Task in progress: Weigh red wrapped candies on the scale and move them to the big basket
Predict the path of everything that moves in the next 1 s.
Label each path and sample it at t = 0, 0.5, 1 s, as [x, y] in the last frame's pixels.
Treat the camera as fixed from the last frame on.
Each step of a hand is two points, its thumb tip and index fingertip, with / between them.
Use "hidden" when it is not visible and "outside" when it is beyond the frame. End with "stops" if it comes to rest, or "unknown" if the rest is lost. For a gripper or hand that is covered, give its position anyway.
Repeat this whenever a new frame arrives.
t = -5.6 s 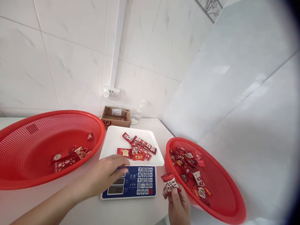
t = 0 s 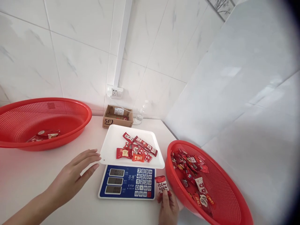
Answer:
left hand: [97, 168]/[100, 159] [130, 155]/[127, 148] [134, 147]/[132, 134]

